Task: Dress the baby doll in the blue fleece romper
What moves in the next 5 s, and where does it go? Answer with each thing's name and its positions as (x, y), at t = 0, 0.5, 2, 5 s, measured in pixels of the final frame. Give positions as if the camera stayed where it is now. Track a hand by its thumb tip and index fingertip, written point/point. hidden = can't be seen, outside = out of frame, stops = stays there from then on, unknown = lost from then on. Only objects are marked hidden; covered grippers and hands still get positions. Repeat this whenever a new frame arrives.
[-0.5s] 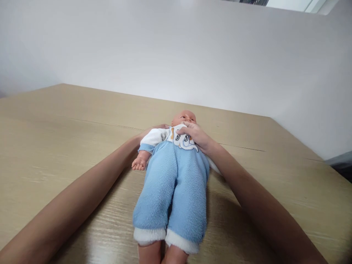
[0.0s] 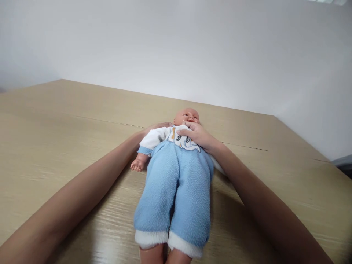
right hand: (174, 131)/(185, 132) (176, 132)/(186, 131) (229, 171)/(234, 160) (209, 140)/(210, 136)

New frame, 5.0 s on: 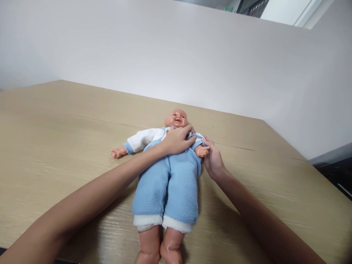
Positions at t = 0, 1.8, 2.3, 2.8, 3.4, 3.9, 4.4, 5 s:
left hand: (196, 136)/(193, 135) (192, 130)/(191, 129) (189, 130)/(190, 129) (192, 133)/(190, 130) (189, 136)/(186, 129) (158, 144)/(156, 140) (153, 141)/(148, 149) (153, 141)/(152, 147)

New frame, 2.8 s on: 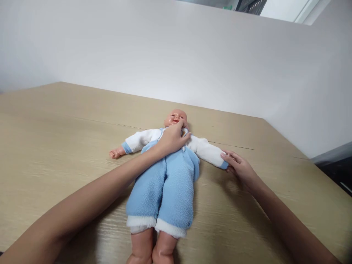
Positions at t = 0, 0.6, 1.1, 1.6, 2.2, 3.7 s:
left hand: (189, 133)/(187, 130) (186, 136)/(183, 129) (155, 144)/(153, 140) (149, 141)/(145, 149) (150, 141)/(149, 147) (201, 152)/(202, 142)
right hand: (220, 152)/(219, 151) (222, 156)/(223, 149) (198, 158)/(196, 154) (193, 147)/(190, 156) (196, 146)/(198, 149) (209, 164)/(214, 146)

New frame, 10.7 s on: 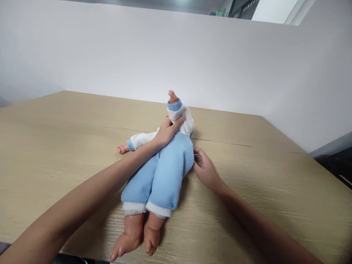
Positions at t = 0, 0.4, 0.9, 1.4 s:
baby doll: (174, 138) (177, 144) stops
blue fleece romper: (165, 164) (172, 166) stops
left hand: (185, 116)/(185, 117) (203, 144)/(204, 135) (163, 131)/(160, 130) (160, 131)/(163, 142)
right hand: (189, 157)/(189, 153) (224, 138)/(201, 142) unknown

